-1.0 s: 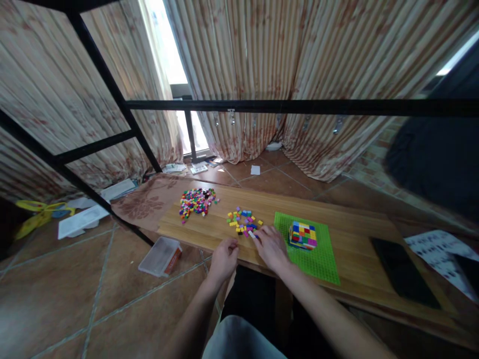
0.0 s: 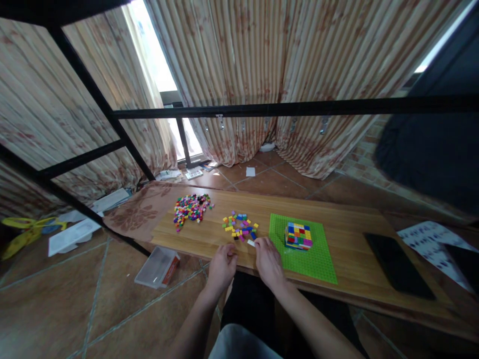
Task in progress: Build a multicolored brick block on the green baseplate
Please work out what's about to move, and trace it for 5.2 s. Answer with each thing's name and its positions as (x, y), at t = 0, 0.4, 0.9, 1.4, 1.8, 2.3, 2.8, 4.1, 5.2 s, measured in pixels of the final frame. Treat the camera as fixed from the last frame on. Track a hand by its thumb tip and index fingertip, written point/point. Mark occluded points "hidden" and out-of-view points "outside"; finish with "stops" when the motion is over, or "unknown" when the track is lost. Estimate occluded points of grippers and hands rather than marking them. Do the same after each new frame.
white brick: (251, 242) (261, 262) (293, 248) (295, 220) stops
left hand: (233, 257)/(236, 249) (258, 263)/(260, 259) (288, 249)/(290, 248) (289, 217)/(294, 218) (291, 218)/(294, 224) (291, 219)/(295, 223) (290, 220)/(293, 222) (298, 248)/(290, 227) (295, 251)/(291, 230)
right hand: (258, 244)/(252, 247) (267, 263)/(261, 268) (299, 251)/(292, 251) (300, 222)/(296, 222) (299, 222)/(295, 223) (298, 223)/(294, 222) (298, 223)/(295, 221) (306, 242)/(308, 232) (306, 244)/(307, 233)

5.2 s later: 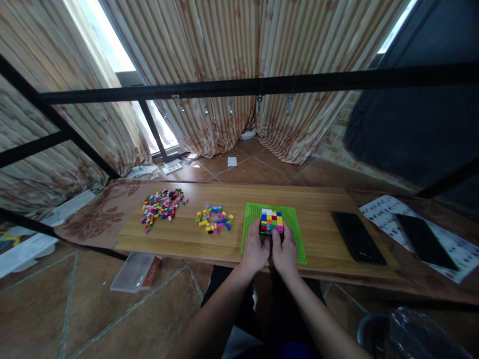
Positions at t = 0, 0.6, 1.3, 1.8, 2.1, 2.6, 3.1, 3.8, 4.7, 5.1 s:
yellow brick: hidden hidden hidden hidden (237, 225) (260, 219) stops
left hand: (267, 239)/(264, 219) (257, 239)/(256, 223) (198, 229)/(202, 223) (201, 226)/(203, 224) (233, 230)/(238, 228) (259, 222)/(265, 215) (254, 214)/(258, 213) (257, 212)/(259, 214) (257, 212)/(259, 215) (252, 218)/(254, 213)
right hand: (277, 231)/(279, 220) (273, 233)/(276, 221) (273, 233)/(277, 221) (273, 233)/(276, 221) (271, 234)/(277, 223) (265, 220)/(259, 218) (263, 216)/(260, 217) (263, 213)/(261, 215) (265, 212)/(264, 213) (283, 217)/(278, 214)

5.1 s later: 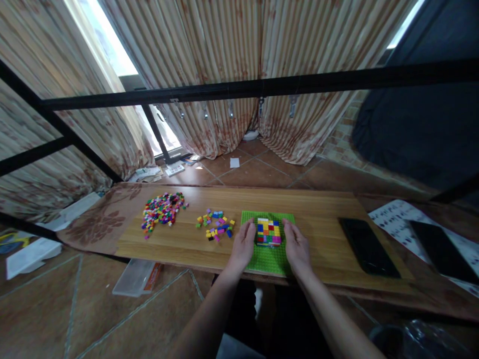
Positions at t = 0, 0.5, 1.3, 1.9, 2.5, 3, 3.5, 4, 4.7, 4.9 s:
left hand: (254, 225)/(256, 219) (263, 233)/(259, 221) (226, 252)/(226, 242) (217, 243)/(217, 237) (216, 245)/(215, 238) (215, 243)/(214, 233) (215, 242)/(214, 233) (215, 243)/(214, 234) stops
right hand: (287, 225)/(282, 221) (278, 236)/(279, 224) (278, 238)/(279, 227) (282, 247)/(281, 234) (233, 238)/(228, 238) (222, 231)/(218, 231) (220, 231)/(217, 232) (222, 234)/(218, 232) (249, 241)/(248, 236) (242, 242)/(243, 236)

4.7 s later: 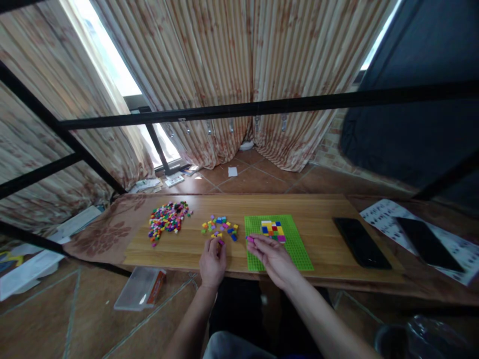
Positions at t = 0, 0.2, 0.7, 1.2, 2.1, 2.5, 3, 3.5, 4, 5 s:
pink brick: (251, 240) (244, 237) (246, 245) (256, 272) (296, 233) (278, 217) (278, 219) (275, 221) stops
magenta brick: (221, 240) (220, 240) (235, 259) (242, 282) hidden hidden hidden hidden hidden hidden
small blue brick: hidden hidden (244, 247) (252, 277) (234, 237) hidden hidden hidden hidden hidden
left hand: (224, 247)/(222, 239) (224, 246)/(222, 240) (232, 243)/(242, 251) (258, 281)/(255, 288) (234, 242)/(231, 232) (252, 239)/(249, 231) (254, 238)/(252, 231) (254, 226)/(256, 221) (270, 215)/(268, 225) (272, 218)/(271, 226)
right hand: (254, 240)/(252, 236) (248, 241)/(248, 236) (247, 246)/(247, 246) (255, 270)/(254, 279) (297, 235)/(292, 234) (280, 221)/(275, 217) (280, 220)/(275, 221) (277, 221)/(272, 222) (281, 216)/(274, 217) (276, 220)/(272, 222)

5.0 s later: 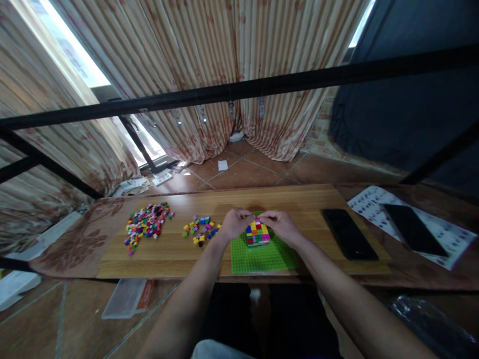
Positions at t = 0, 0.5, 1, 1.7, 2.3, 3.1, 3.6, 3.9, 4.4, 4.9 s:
magenta brick: hidden hidden hidden hidden (257, 252) (264, 247) (264, 225) (258, 224) stops
left hand: (255, 217)/(255, 225) (254, 217)/(254, 225) (257, 217)/(255, 225) (241, 208)/(243, 218) (239, 232)/(259, 236) (266, 252)/(268, 251) (244, 230)/(241, 224) (249, 220)/(250, 216) (257, 222)/(260, 220) (256, 221)/(261, 222)
right hand: (259, 218)/(256, 221) (259, 217)/(255, 220) (259, 218)/(256, 220) (273, 216)/(268, 214) (262, 255)/(255, 249) (268, 254)/(261, 249) (269, 225)/(263, 225) (261, 225)/(256, 226) (264, 224)/(260, 220) (262, 221)/(260, 220)

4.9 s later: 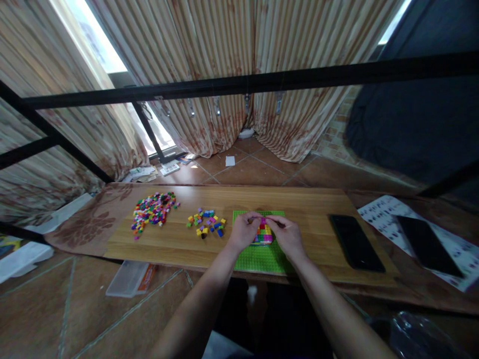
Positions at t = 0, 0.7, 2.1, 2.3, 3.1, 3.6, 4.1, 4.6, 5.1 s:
small lime green brick: hidden hidden (186, 227) (186, 227) (187, 226) (181, 232) (260, 249) (252, 224) hidden
left hand: (260, 219)/(265, 220) (259, 217)/(264, 221) (208, 241)/(210, 234) (208, 242)/(210, 235) (185, 232)/(189, 225) (191, 229)/(190, 229) (260, 252)/(259, 253) (252, 226)/(251, 224) (265, 213)/(269, 211)
right hand: (266, 219)/(264, 218) (269, 218)/(266, 218) (289, 230)/(278, 229) (287, 231)/(278, 230) (285, 230)/(277, 229) (286, 228)/(278, 227) (260, 259)/(257, 245) (278, 225)/(276, 220) (267, 222)/(266, 218)

